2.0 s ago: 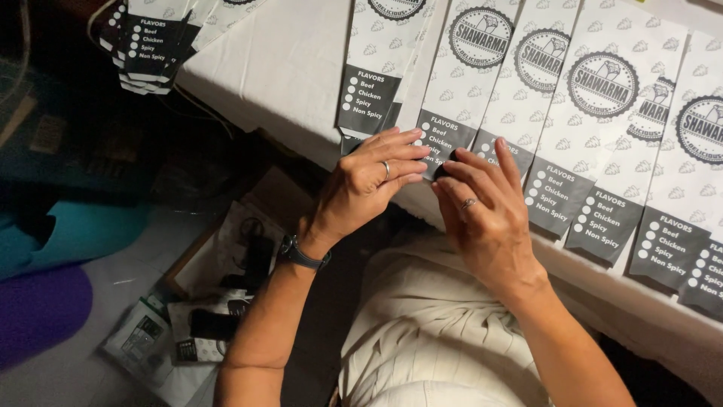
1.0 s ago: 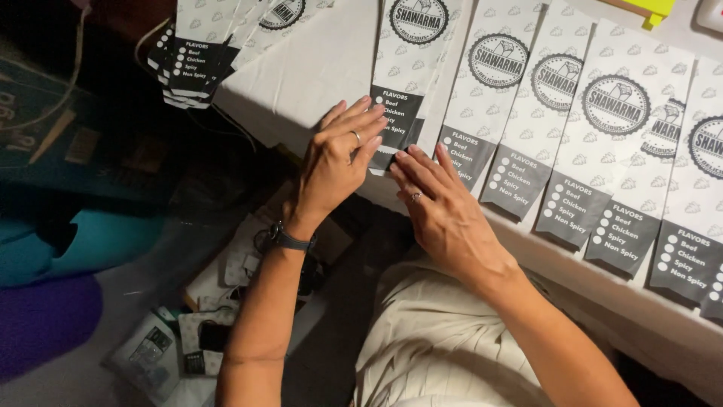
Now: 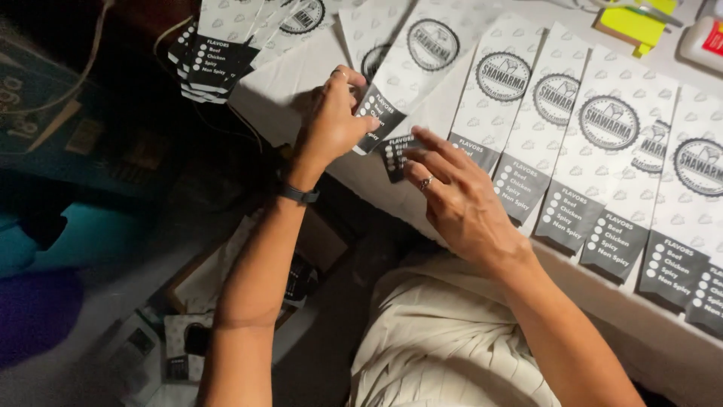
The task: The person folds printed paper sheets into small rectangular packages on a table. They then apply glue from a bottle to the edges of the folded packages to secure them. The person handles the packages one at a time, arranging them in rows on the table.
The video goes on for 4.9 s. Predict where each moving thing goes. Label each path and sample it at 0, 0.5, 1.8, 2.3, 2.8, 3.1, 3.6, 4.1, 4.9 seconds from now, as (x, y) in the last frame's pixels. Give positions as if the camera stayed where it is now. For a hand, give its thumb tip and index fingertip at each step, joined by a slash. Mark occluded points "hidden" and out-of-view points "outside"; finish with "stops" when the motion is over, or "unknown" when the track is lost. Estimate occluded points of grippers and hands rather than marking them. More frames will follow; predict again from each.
folded shawarma paper package: (415, 68) (407, 37) (406, 67) (406, 67) (406, 67) (406, 67) (406, 67) (414, 65) (418, 60)
folded shawarma paper package: (438, 107) (459, 89) (445, 84) (446, 88) (459, 84) (458, 83) (461, 82) (464, 82) (446, 93)
left hand: (377, 125)/(360, 89) (355, 97)/(360, 81) (400, 168)/(406, 154) (406, 159)/(403, 155) (405, 154)/(424, 145) (403, 152)/(427, 144) (404, 149)/(428, 143) (354, 109)/(369, 104) (370, 122)/(384, 109)
right hand: (442, 172)/(409, 172) (470, 159)/(452, 149) (409, 172)/(416, 166) (420, 167)/(424, 174) (478, 178)/(481, 160) (501, 213)/(505, 190) (464, 186)/(465, 168) (426, 175)/(427, 155) (382, 155)/(385, 137)

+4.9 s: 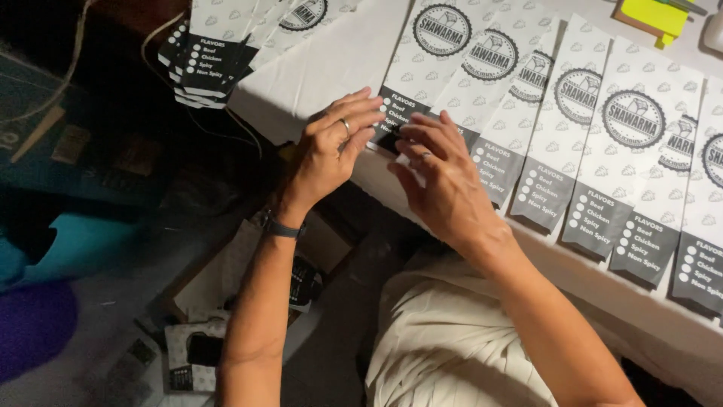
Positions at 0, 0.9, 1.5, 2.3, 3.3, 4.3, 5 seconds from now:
folded shawarma paper package: (425, 59) (430, 61) (430, 61) (430, 60) (475, 92) stops
folded shawarma paper package: hidden hidden outside (357, 26) (427, 65) stops
folded shawarma paper package: hidden hidden hidden (284, 7) (387, 40) (368, 43) (377, 44)
folded shawarma paper package: hidden hidden hidden hidden (284, 20) (284, 20) (288, 2)
left hand: (376, 130)/(391, 115) (378, 138)/(382, 127) (265, 62)/(227, 17) (355, 77)/(321, 34) (380, 69)/(362, 22) (336, 121)/(337, 115) (315, 63)/(282, 13)
right hand: (391, 164)/(393, 145) (402, 160)/(406, 158) (410, 161)/(401, 154) (414, 158)/(402, 155) (407, 151)/(393, 147) (344, 130)/(350, 137) (362, 136)/(348, 115)

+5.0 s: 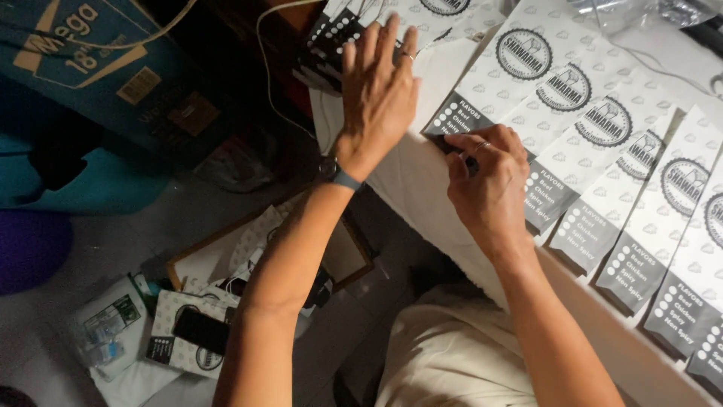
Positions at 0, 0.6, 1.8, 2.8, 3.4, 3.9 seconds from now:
folded shawarma paper package: (420, 18) (406, 14) (456, 47) (448, 51) (456, 36) (454, 41)
folded shawarma paper package: hidden hidden hidden hidden outside (404, 20)
left hand: (419, 79)/(411, 26) (384, 44)/(378, 23) (408, 94)/(410, 89) (379, 89)/(403, 92) (340, 28)/(350, 34) (425, 75)/(400, 70)
right hand: (454, 158)/(448, 136) (451, 160)/(449, 136) (456, 143)/(444, 123) (431, 121)/(419, 118) (428, 126)/(421, 121) (422, 118)/(409, 94)

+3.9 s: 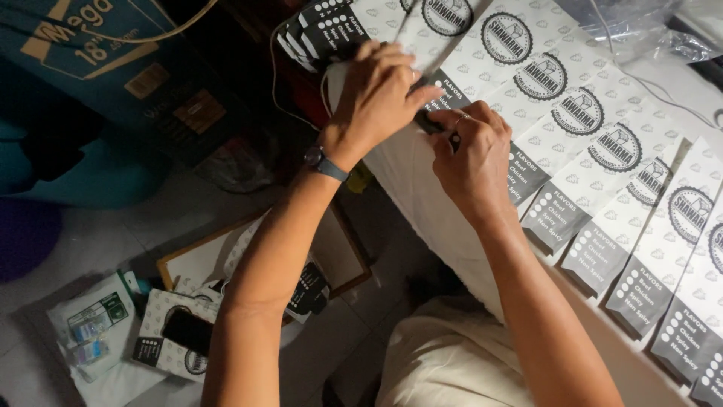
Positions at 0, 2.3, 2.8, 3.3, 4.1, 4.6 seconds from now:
folded shawarma paper package: (483, 63) hidden (539, 25) hidden hidden hidden
right hand: (440, 135)/(429, 111) (496, 101)/(507, 58) outside outside outside outside

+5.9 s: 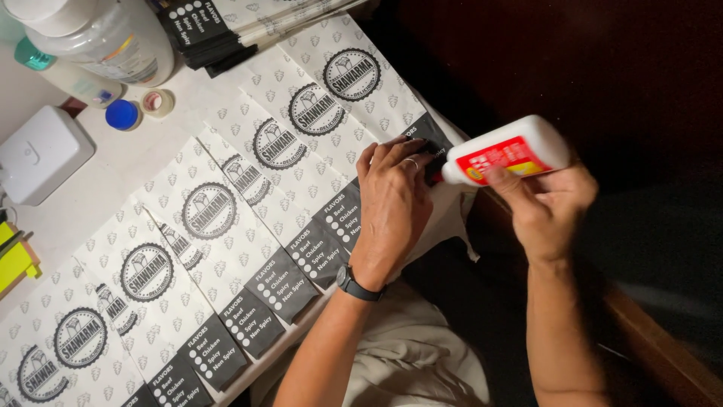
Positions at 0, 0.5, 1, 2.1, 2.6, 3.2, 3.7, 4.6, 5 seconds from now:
white glue bottle with red label: (506, 155) (557, 153) (486, 182) (517, 171) (447, 204) (461, 202) (443, 202) (388, 237) (396, 236)
left hand: (414, 169)/(435, 159) (403, 168)/(410, 165) (412, 233)/(403, 188) (368, 205)/(395, 192) (364, 260)/(356, 232) (356, 250)/(353, 230) (322, 252)/(352, 229) (327, 291)/(310, 271) (307, 282)/(315, 274)
right hand: (490, 169)/(510, 159) (544, 166)/(566, 163) (470, 196)/(489, 186) (510, 187)/(563, 203) (429, 221)/(452, 199) (451, 224)/(499, 213) (423, 218)/(444, 196) (370, 260)/(388, 234) (376, 258)/(399, 239)

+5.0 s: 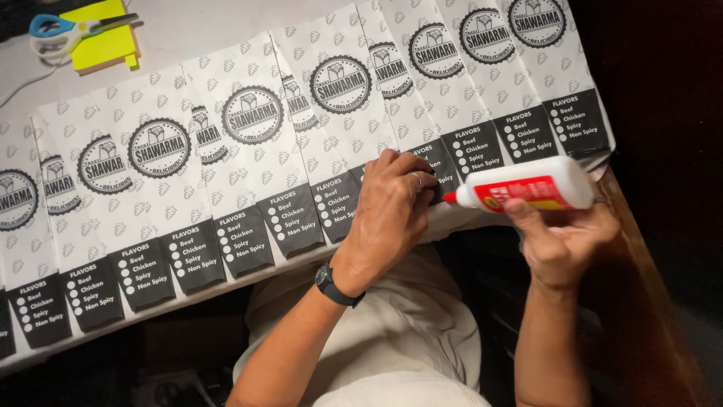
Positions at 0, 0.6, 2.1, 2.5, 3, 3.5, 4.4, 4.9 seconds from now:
white glue bottle with red label: (526, 188) (547, 188) (514, 191) (424, 204) (455, 198) (429, 201) (368, 210) (362, 213)
left hand: (424, 193)/(434, 189) (386, 191)/(389, 197) (340, 202)/(350, 195) (333, 243)/(331, 219) (341, 229)/(333, 217) (312, 224)/(335, 214) (299, 251)/(286, 228) (289, 229)/(291, 232)
right hand: (510, 196)/(540, 188) (540, 199)/(591, 197) (510, 201)/(576, 167) (408, 219)/(441, 207) (440, 211)/(475, 188) (414, 213)/(446, 194) (359, 229)/(395, 190) (354, 234)/(378, 203)

